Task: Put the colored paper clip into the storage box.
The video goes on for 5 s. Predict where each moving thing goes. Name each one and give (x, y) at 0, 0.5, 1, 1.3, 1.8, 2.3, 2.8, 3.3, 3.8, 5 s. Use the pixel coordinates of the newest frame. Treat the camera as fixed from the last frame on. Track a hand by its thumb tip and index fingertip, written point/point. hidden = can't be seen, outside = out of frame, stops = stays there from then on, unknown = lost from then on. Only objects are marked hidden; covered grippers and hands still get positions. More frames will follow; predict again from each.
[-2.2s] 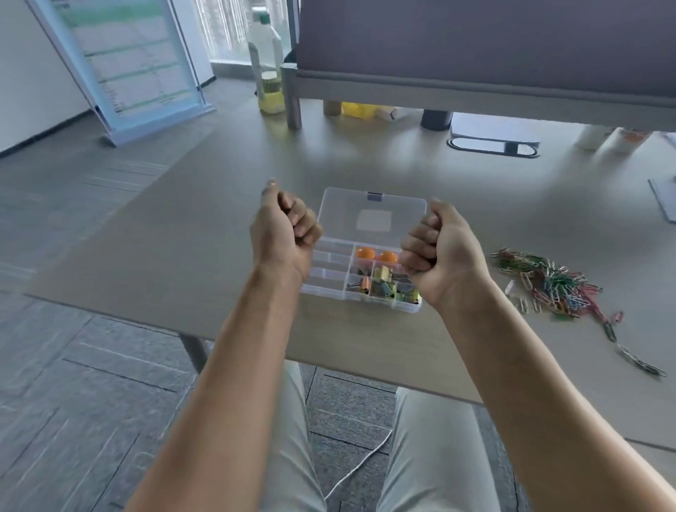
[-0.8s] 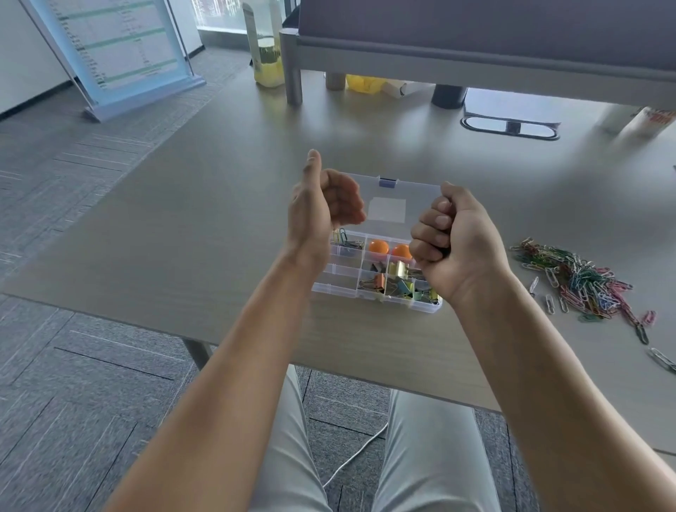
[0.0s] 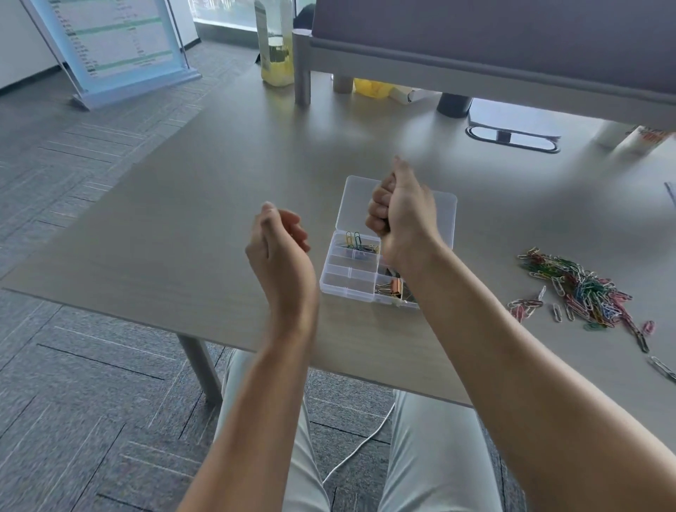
left hand: (267, 209)/(299, 227) (275, 216)/(296, 233) (304, 235)/(318, 239) (327, 229)/(338, 239) (561, 293)/(560, 304) (547, 301)/(547, 293) (538, 284)/(544, 285) (566, 303)/(563, 297) (545, 285)/(544, 283) (538, 280)/(536, 271)
right hand: (393, 162)/(402, 191) (385, 167)/(358, 201) (383, 238)/(362, 243) (408, 240)/(386, 241) (621, 341)/(610, 332) (619, 330)/(618, 308) (622, 325)/(620, 318) (614, 312)/(610, 305) (589, 303)/(581, 299) (567, 285)/(568, 270)

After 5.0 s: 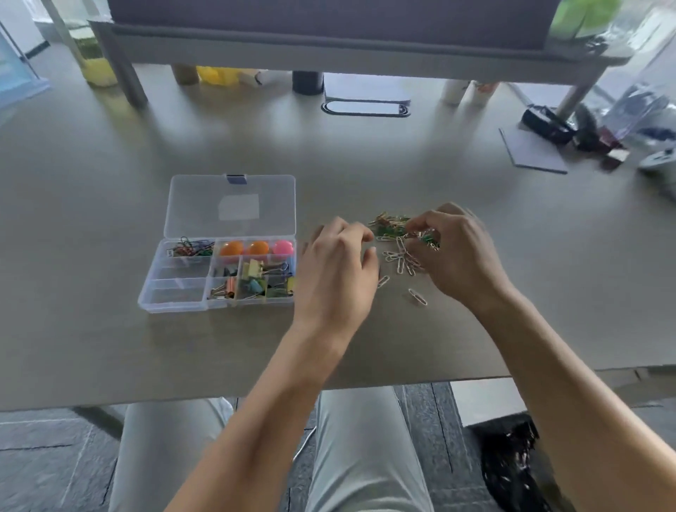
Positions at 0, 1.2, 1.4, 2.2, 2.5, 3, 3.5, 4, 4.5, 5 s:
handful of colored paper clips: (401, 228) (401, 228) (401, 228) (401, 228) (401, 228) (401, 228) (410, 249) (387, 241) (455, 221) (524, 236)
handful of colored paper clips: hidden hidden hidden hidden hidden hidden (365, 243) (365, 243) (397, 256) (461, 255)
left hand: (368, 245)/(368, 236) (408, 229)/(411, 225) (412, 231)/(421, 228) (345, 220)/(346, 209) (294, 237)/(295, 227) (221, 261)/(223, 250) (229, 257)/(234, 249) (336, 237)/(343, 238) (401, 237)/(365, 227) (484, 254)/(451, 241)
right hand: (408, 242)/(408, 228) (448, 236)/(447, 230) (442, 249)/(463, 225) (373, 242)/(387, 211) (370, 239)/(372, 232) (367, 238)/(373, 232) (386, 243)/(418, 220) (373, 240)/(380, 238) (456, 197)/(450, 215) (544, 212)/(529, 227)

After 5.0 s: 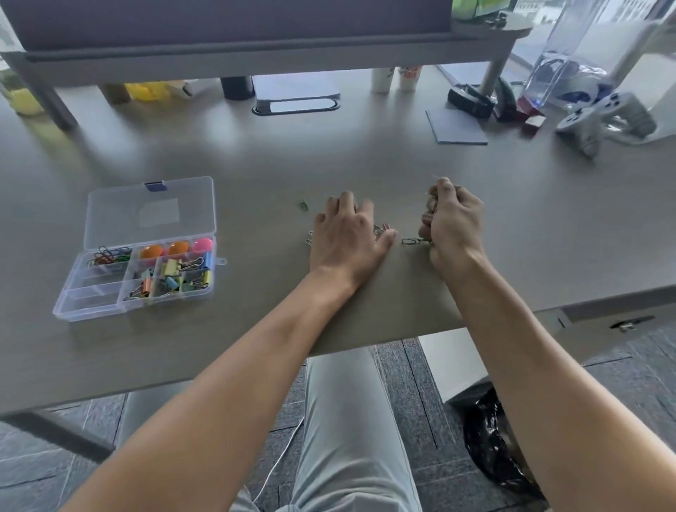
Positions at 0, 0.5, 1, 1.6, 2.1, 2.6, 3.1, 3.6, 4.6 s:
handful of colored paper clips: (432, 206) (433, 210) (408, 208) (345, 197) (217, 207) (161, 208) (157, 209) (153, 211) (105, 224)
handful of colored paper clips: (375, 231) (379, 226) (327, 204) (239, 199) (82, 229) (88, 218) (85, 222) (91, 247) (105, 275)
left hand: (393, 228)/(366, 220) (385, 191)/(357, 222) (311, 154)/(317, 193) (208, 149)/(214, 177) (36, 182)/(43, 215) (49, 178)/(68, 225) (46, 181)/(61, 228) (26, 183)/(59, 231) outside/(18, 284)
right hand: (443, 181)/(430, 196) (446, 185)/(435, 200) (417, 178)/(404, 196) (332, 166)/(326, 181) (183, 168)/(169, 185) (120, 170)/(96, 186) (118, 170)/(93, 186) (120, 171)/(92, 188) (76, 187)/(58, 208)

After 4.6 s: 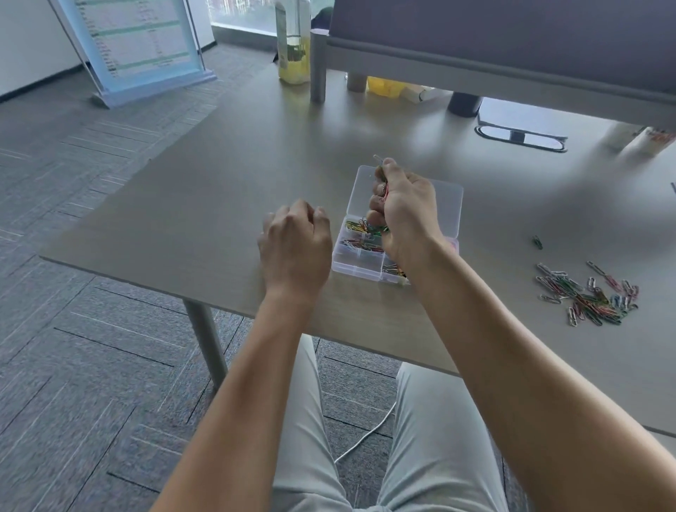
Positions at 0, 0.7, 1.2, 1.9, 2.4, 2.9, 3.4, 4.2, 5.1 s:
handful of colored paper clips: (381, 201) (376, 201) (381, 197) (379, 215) (368, 234) (358, 241) stops
left hand: (313, 205)/(315, 227) (306, 233)/(300, 210) (312, 233)/(302, 214) (310, 233)/(302, 216) (311, 233)/(303, 217) (312, 232)/(303, 216) (312, 237)/(333, 230) (322, 283)/(326, 266) (329, 308)/(333, 303)
right hand: (387, 165)/(376, 179) (380, 171)/(369, 181) (387, 182)/(383, 188) (383, 190)/(377, 200) (374, 198)/(366, 208) (365, 201)/(356, 222) (381, 215)/(368, 222) (358, 246)/(368, 243) (375, 244)/(368, 240)

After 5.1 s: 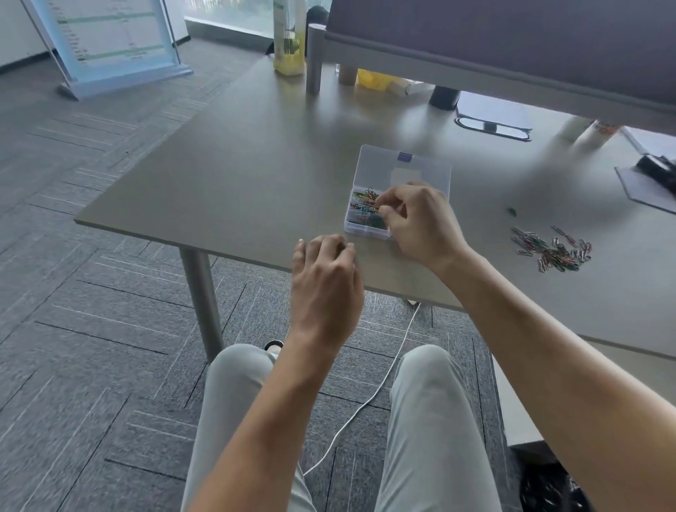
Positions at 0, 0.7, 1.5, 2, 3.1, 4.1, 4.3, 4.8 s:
cluster of colored paper clips: (552, 250) (552, 250) (515, 242) (553, 254) hidden (537, 194) (528, 198) (523, 204)
left hand: (349, 258)/(349, 257) (461, 303)/(447, 283) (506, 222)/(508, 211) (523, 231)/(503, 222) (592, 235)/(565, 247) (538, 181)/(536, 187) (539, 191)/(536, 194) (531, 200)/(540, 196)
right hand: (384, 206)/(377, 203) (497, 233)/(485, 233) (524, 220)/(513, 200) (586, 240)/(569, 222) (656, 257)/(635, 252) (542, 259)/(561, 239) (538, 261)/(565, 257) (564, 243)/(561, 244)

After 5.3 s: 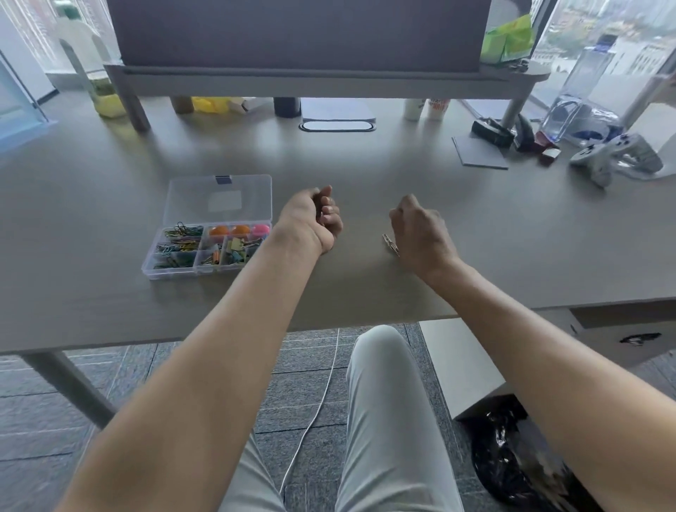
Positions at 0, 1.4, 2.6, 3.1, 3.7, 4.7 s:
cluster of colored paper clips: (319, 206) (179, 252) (172, 260) stops
left hand: (325, 195)/(330, 190) (145, 180)/(154, 215) (48, 238)/(89, 244) (47, 244)/(89, 248) (97, 213)/(140, 228) (377, 239)/(385, 224)
right hand: (398, 210)/(403, 220) (231, 207)/(232, 218) (151, 244)/(175, 247) (155, 217)/(176, 231) (205, 168)/(206, 200) (393, 252)/(402, 249)

